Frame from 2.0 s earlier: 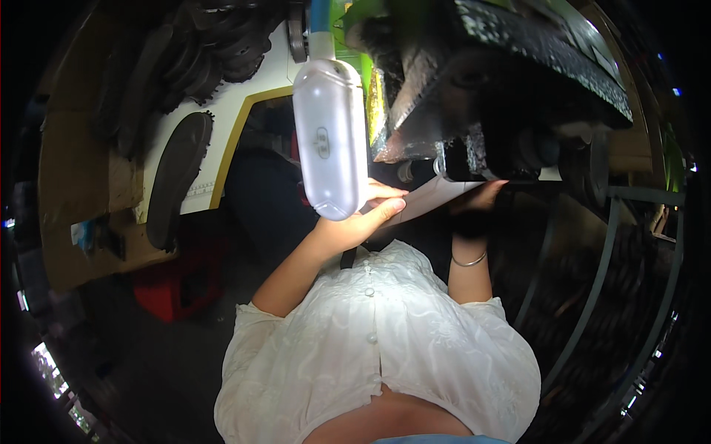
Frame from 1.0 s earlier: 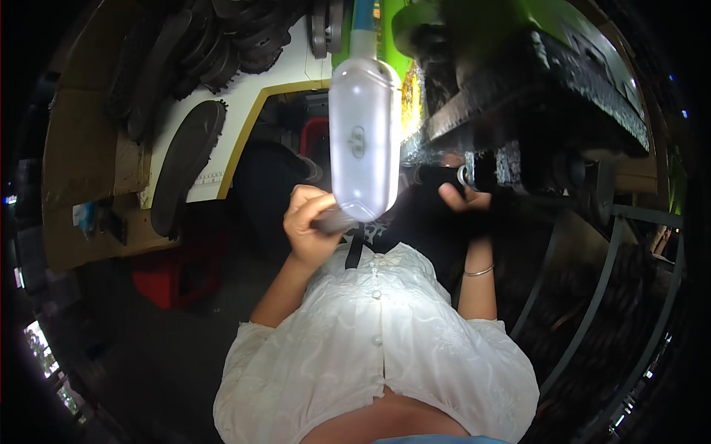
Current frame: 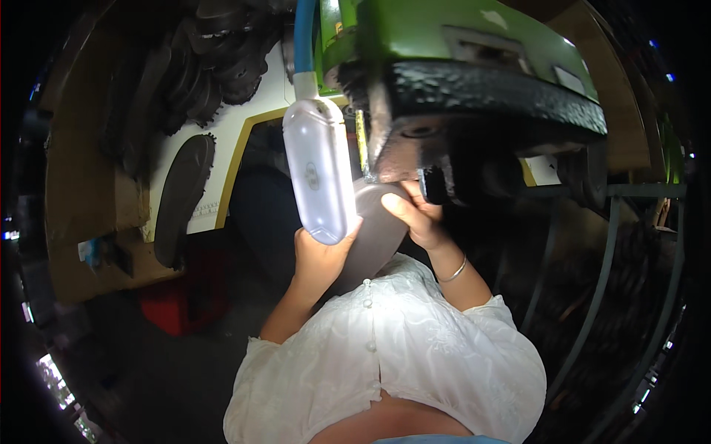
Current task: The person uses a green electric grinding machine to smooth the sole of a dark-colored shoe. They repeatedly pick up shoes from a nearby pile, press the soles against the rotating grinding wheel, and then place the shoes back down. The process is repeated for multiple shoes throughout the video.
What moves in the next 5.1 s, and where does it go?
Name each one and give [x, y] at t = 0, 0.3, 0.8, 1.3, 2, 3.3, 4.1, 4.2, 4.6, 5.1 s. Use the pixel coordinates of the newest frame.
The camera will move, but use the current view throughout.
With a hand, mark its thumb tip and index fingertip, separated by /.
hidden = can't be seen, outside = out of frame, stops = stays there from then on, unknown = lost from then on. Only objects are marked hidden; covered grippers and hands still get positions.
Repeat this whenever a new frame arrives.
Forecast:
dark brown shoe sole: [369, 239] [344, 234] [527, 155] [576, 102] stops
dark brown shoe sole: [182, 198] [182, 198] [182, 198] [184, 190] [335, 224] [413, 224] [393, 208] [390, 209] [358, 223] [370, 222]
left hand: [354, 220]/[349, 208] [329, 192]/[328, 190] [403, 186]/[402, 179] [187, 190]/[142, 176] [351, 246]/[362, 203] [388, 218]/[385, 193] [327, 226]/[318, 198] [320, 230]/[312, 204] [274, 263]/[273, 236] [351, 257]/[344, 235]
right hand: [385, 201]/[377, 196] [351, 212]/[365, 169] [476, 190]/[527, 188] [576, 153]/[593, 147] [379, 235]/[374, 213] [443, 251]/[441, 239] [503, 203]/[492, 170] [495, 205]/[483, 172] [441, 201]/[423, 174] [392, 200]/[384, 174]

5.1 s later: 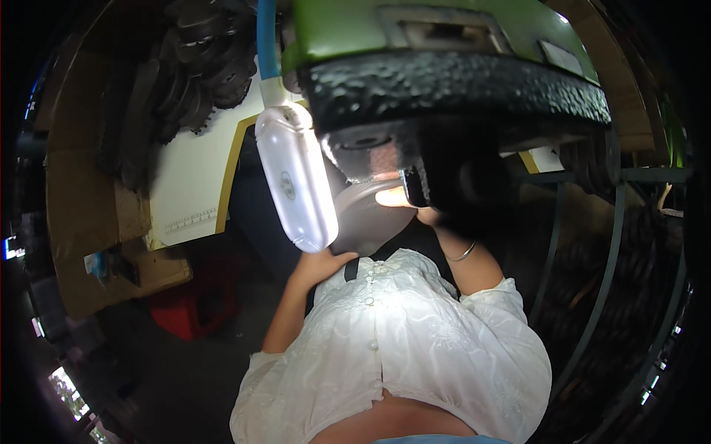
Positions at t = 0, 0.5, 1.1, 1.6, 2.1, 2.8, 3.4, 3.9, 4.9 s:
dark brown shoe sole: [367, 220] [407, 228] [404, 204] [372, 212] [327, 212] [383, 210] [539, 156] [553, 66] [519, 49]
left hand: [352, 254]/[344, 232] [386, 204]/[384, 184] [351, 223]/[349, 209] [309, 237]/[307, 218] [243, 231]/[244, 213] [348, 200]/[363, 188] [327, 201]/[328, 195] [338, 213]/[331, 214] [289, 193]/[275, 176]
right hand: [385, 197]/[376, 171] [437, 258]/[424, 237] [530, 157]/[516, 137] [491, 159]/[475, 125] [403, 206]/[398, 166] [378, 220]/[397, 157] [615, 212]/[611, 195] [601, 29]/[610, 41] [341, 212]/[336, 177]

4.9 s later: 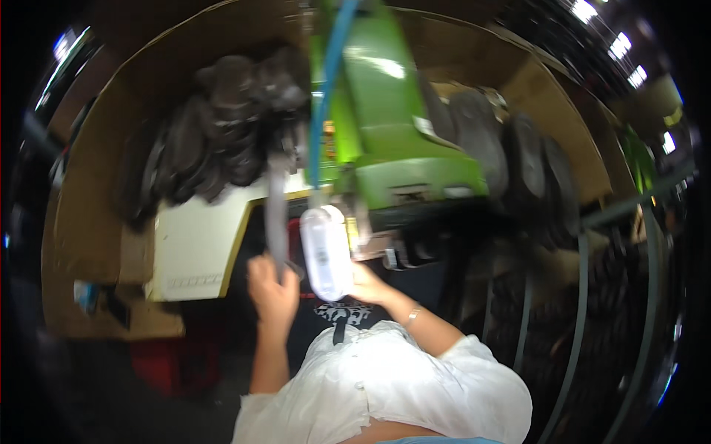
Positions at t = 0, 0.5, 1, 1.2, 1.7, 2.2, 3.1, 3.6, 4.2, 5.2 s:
dark brown shoe sole: [277, 216] [366, 285] [387, 288] [384, 293] [408, 276] [372, 279] [372, 289] [392, 291] [409, 272] [350, 292]
left hand: [287, 269]/[275, 252] [366, 288]/[345, 263] [390, 278]/[382, 258] [374, 281]/[368, 261] [361, 290]/[356, 275] [306, 298]/[302, 281] [365, 314]/[360, 297] [380, 271]/[378, 259] [357, 294]/[360, 292] [281, 322]/[282, 307]
right hand: [330, 287]/[326, 258] [368, 316]/[361, 306] [363, 328]/[357, 310] [400, 326]/[395, 311] [507, 236]/[496, 217] [461, 249]/[448, 229] [370, 273]/[361, 251] [390, 331]/[383, 311] [491, 243]/[484, 221] [421, 266]/[409, 238]

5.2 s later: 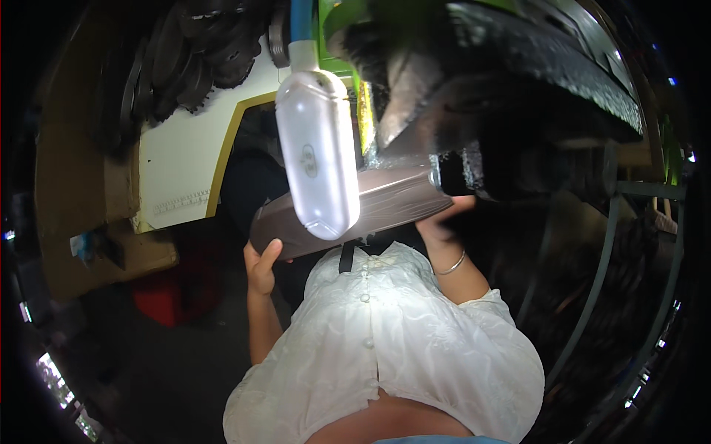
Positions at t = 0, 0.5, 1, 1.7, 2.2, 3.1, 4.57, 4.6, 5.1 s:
dark brown shoe sole: [361, 209] [365, 205] [402, 195] [412, 196] [423, 199] [370, 199] [550, 49] stops
left hand: [278, 243]/[281, 223] [341, 240]/[339, 225] [374, 214]/[371, 193] [343, 199]/[341, 213] [395, 214]/[397, 197] [354, 199]/[336, 184] [332, 198]/[328, 199] [332, 199]/[328, 200] [231, 80]/[196, 66]
right hand: [452, 186]/[438, 150] [406, 196]/[405, 134] [428, 211]/[429, 166] [491, 192]/[467, 161] [479, 194]/[449, 175] [387, 203]/[391, 181] [528, 78]/[553, 69] [531, 78]/[555, 69] [477, 147]/[488, 132]

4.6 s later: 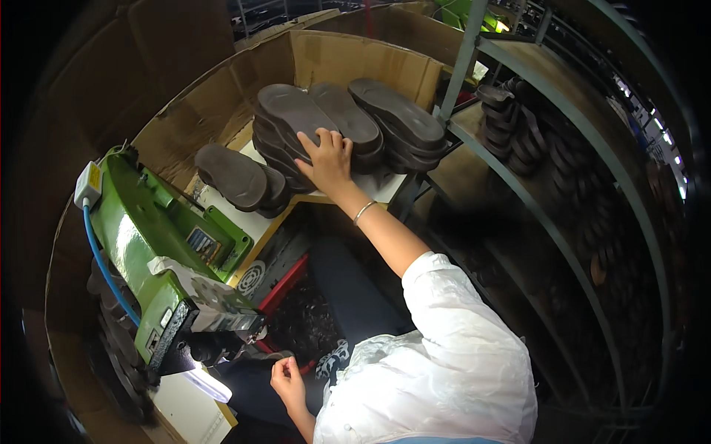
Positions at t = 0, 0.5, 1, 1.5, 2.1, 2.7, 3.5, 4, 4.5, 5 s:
dark brown shoe sole: hidden hidden [130, 338] [203, 380] [309, 361] [328, 317] [315, 303] [294, 344] [293, 370] [295, 341]
left hand: [291, 359]/[291, 362] [172, 339]/[146, 344] [156, 345]/[142, 349] [226, 382]/[224, 391] [267, 356]/[240, 359] [295, 329]/[286, 325] [292, 358]/[284, 348] [266, 391]/[259, 379] [277, 416]/[268, 407] [288, 332]/[280, 328]
right hand: [301, 161]/[303, 136] [324, 244]/[318, 229] [316, 268]/[308, 257] [285, 352]/[276, 342] [332, 356]/[318, 349] [351, 358]/[339, 349] [352, 206]/[339, 178] [362, 243]/[336, 232] [303, 325]/[284, 301] [295, 330]/[275, 305]

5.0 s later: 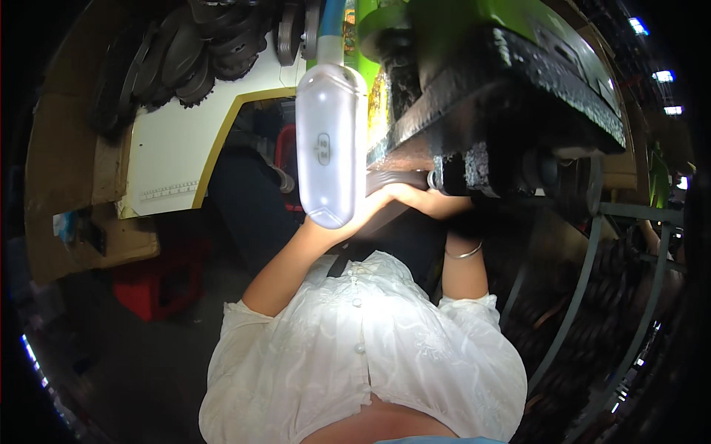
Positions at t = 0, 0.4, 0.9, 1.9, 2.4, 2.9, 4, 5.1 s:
dark brown shoe sole: [380, 205] [394, 222] [414, 213] [373, 217] [360, 237] [407, 224] [379, 205] [399, 197]
left hand: [388, 193]/[382, 180] [368, 197]/[372, 188] [367, 220]/[367, 202] [368, 227]/[360, 210] [352, 232]/[336, 224] [372, 202]/[369, 189] [303, 223]/[303, 208] [346, 221]/[347, 211]
right hand: [390, 196]/[401, 157] [396, 267]/[396, 250] [508, 211]/[508, 188] [385, 181]/[381, 183] [448, 172]/[413, 163] [450, 255]/[449, 234] [496, 193]/[484, 148] [451, 187]/[456, 154]

